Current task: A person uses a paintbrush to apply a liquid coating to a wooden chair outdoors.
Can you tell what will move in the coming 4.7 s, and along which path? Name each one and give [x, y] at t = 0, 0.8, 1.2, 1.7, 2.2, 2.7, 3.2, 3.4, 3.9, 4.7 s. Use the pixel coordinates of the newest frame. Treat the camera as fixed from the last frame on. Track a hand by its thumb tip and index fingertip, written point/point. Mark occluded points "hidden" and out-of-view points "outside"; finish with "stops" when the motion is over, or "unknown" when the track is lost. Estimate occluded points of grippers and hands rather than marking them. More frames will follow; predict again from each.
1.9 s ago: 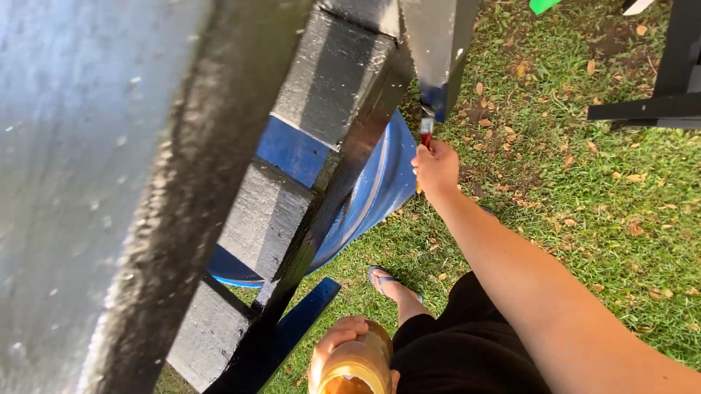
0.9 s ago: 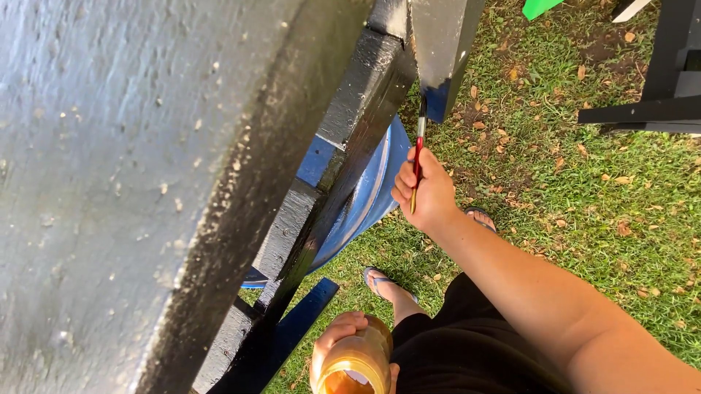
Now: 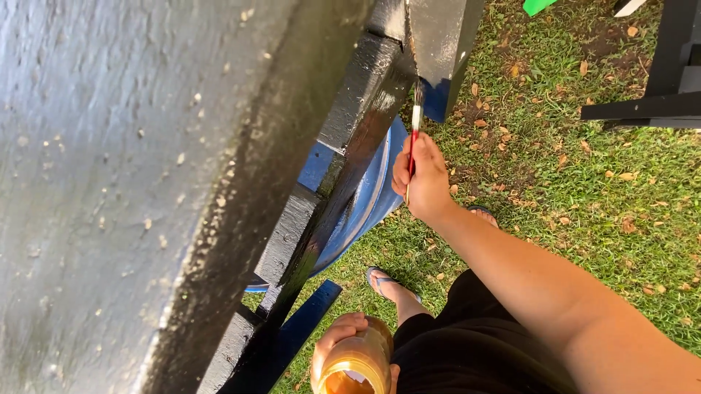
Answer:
red-handled paintbrush: [414, 138] [423, 159] [425, 142] [430, 143] [425, 151] [425, 137] [435, 157] [449, 138] [476, 129] [439, 163]
jar of amber varnish: [355, 359] [350, 366] [354, 362] [352, 363] [355, 363] [344, 384] outside outside outside outside
left hand: [395, 358]/[354, 326] [387, 369]/[348, 333] [391, 365]/[352, 330] [390, 365]/[350, 328] [394, 367]/[353, 332] [387, 386]/[344, 346] outside/[333, 359] outside/[329, 363] outside/[313, 373] outside/[311, 378]
right hand: [418, 140]/[405, 156] [422, 161]/[414, 168] [425, 143]/[418, 146] [429, 148]/[420, 155] [425, 149]/[418, 156] [425, 149]/[417, 151] [430, 155]/[421, 155] [438, 147]/[428, 143] [462, 143]/[453, 145] [426, 169]/[424, 178]

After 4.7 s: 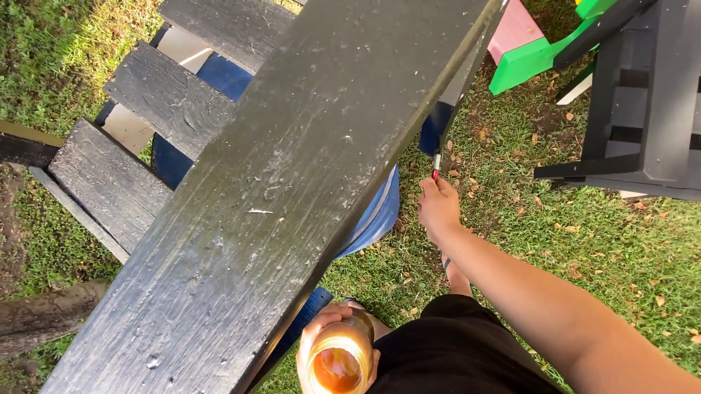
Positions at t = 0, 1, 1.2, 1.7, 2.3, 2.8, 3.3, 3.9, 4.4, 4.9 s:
red-handled paintbrush: [435, 175] [444, 151] [447, 156] [423, 182] [417, 166] [419, 182] [424, 147] [419, 138] [430, 116] [430, 151]
jar of amber varnish: [340, 353] [343, 352] [347, 355] [349, 355] [359, 337] [357, 336] [355, 335] [357, 340] [352, 350] [346, 373]
left hand: [379, 352]/[341, 316] [383, 350]/[344, 315] [386, 353]/[348, 319] [388, 353]/[350, 321] [394, 334]/[358, 308] [391, 333]/[356, 307] [389, 336]/[353, 310] [391, 341]/[356, 312] [389, 353]/[353, 320] [388, 374]/[348, 334]
right hand: [424, 180]/[423, 186] [434, 160]/[423, 165] [437, 160]/[432, 166] [423, 184]/[412, 194] [413, 164]/[409, 169] [411, 183]/[411, 183] [414, 158]/[409, 154] [412, 141]/[408, 148] [419, 134]/[415, 125] [422, 155]/[416, 157]

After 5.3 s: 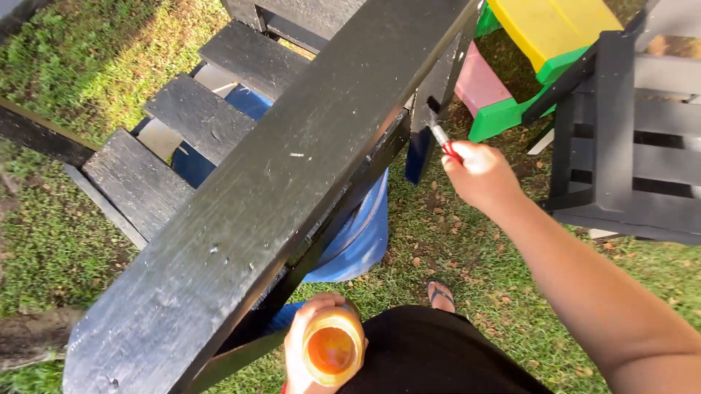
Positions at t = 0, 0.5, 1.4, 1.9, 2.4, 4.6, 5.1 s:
red-handled paintbrush: [447, 144] [455, 135] [485, 108] [631, 230] outside hidden hidden
jar of amber varnish: [333, 343] [321, 350] [326, 351] [356, 337] [387, 322] hidden hidden
left hand: [368, 345]/[336, 302] [349, 358]/[325, 313] [355, 358]/[336, 308] unknown
right hand: [449, 154]/[457, 172] [456, 147]/[452, 161] [465, 95]/[474, 47] [606, 245]/[617, 243] [695, 326]/[699, 302] [412, 195]/[407, 202] [420, 191]/[418, 197]

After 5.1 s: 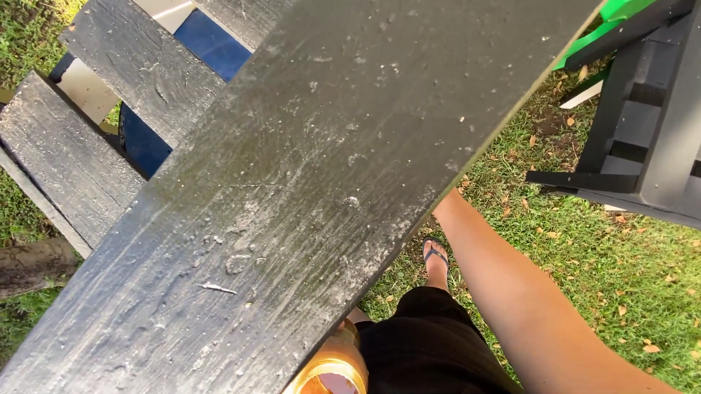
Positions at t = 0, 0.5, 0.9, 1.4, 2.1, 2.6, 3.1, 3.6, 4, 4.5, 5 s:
red-handled paintbrush: hidden [459, 182] [495, 125] outside outside [691, 184] outside outside outside outside outside
jar of amber varnish: hidden [338, 364] [336, 385] outside [523, 357] [627, 339] [525, 302] [560, 269] [664, 191] [660, 162] [647, 189]
right hand: [448, 173]/[444, 182] [455, 165]/[448, 174] [497, 107]/[484, 121] outside/[677, 134] outside outside outside outside outside outside outside

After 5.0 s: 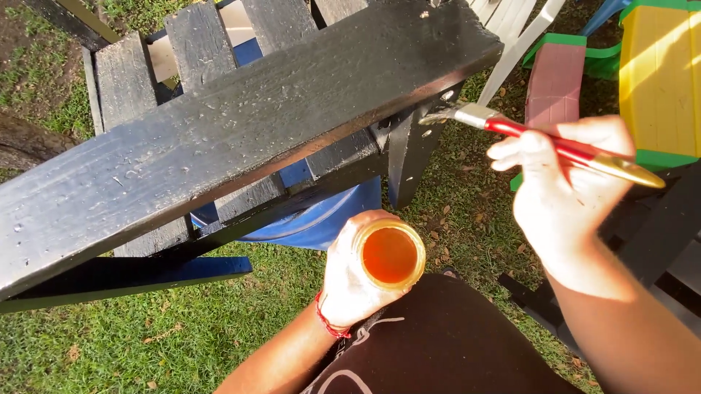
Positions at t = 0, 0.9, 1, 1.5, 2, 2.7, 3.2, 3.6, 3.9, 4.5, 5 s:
red-handled paintbrush: [526, 134] [490, 190] [475, 175] [469, 173] [466, 179] [453, 188] [518, 140] [480, 154] [496, 159] [481, 179] [460, 190]
jar of amber varnish: [387, 253] [384, 263] [383, 265] [373, 279] [368, 283] [367, 291] [370, 296] [373, 294] [369, 292] [364, 305] [359, 303]
left hand: [411, 283]/[389, 220] [414, 284]/[384, 227] [415, 287]/[384, 230] [402, 301]/[371, 242] [399, 306]/[365, 245] [400, 316]/[365, 252] [404, 320]/[370, 252] [406, 319]/[373, 251] [403, 318]/[370, 251] [394, 331]/[361, 262] [396, 320]/[357, 262]
right hand: [536, 134]/[560, 135] [491, 197]/[504, 184] [472, 187]/[484, 176] [476, 192]/[472, 185] [468, 200]/[469, 198] [456, 205]/[450, 200] [505, 162]/[506, 165] [474, 173]/[474, 172] [487, 180]/[491, 179] [486, 191]/[485, 191] [465, 201]/[459, 202]

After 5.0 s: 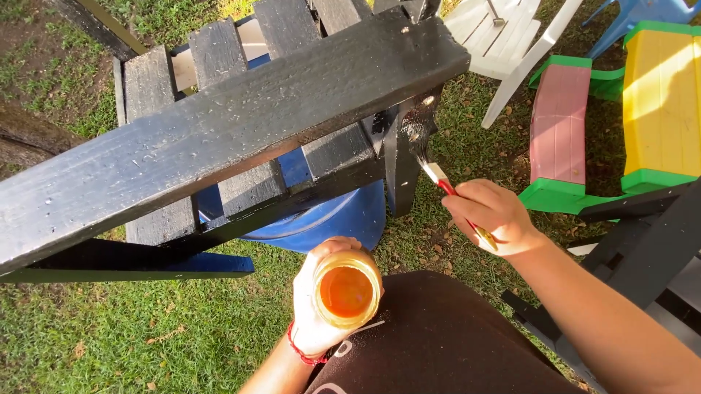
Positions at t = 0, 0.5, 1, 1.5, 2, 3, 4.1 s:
red-handled paintbrush: [449, 192] [437, 181] [433, 194] [427, 192] [423, 217] [421, 221] [424, 204]
jar of amber varnish: [346, 288] [344, 290] [338, 290] [334, 295] [336, 296] [317, 309] [323, 304]
left hand: [380, 305]/[347, 250] [369, 316]/[348, 251] [374, 306]/[340, 252] [368, 312]/[334, 257] [370, 316]/[337, 259] [356, 314]/[318, 270] [361, 312]/[323, 264]
right hand: [454, 203]/[448, 203] [438, 200]/[436, 192] [436, 214]/[435, 206] [426, 205]/[428, 209] [434, 235]/[424, 229] [423, 226]/[418, 229] [434, 208]/[422, 216]

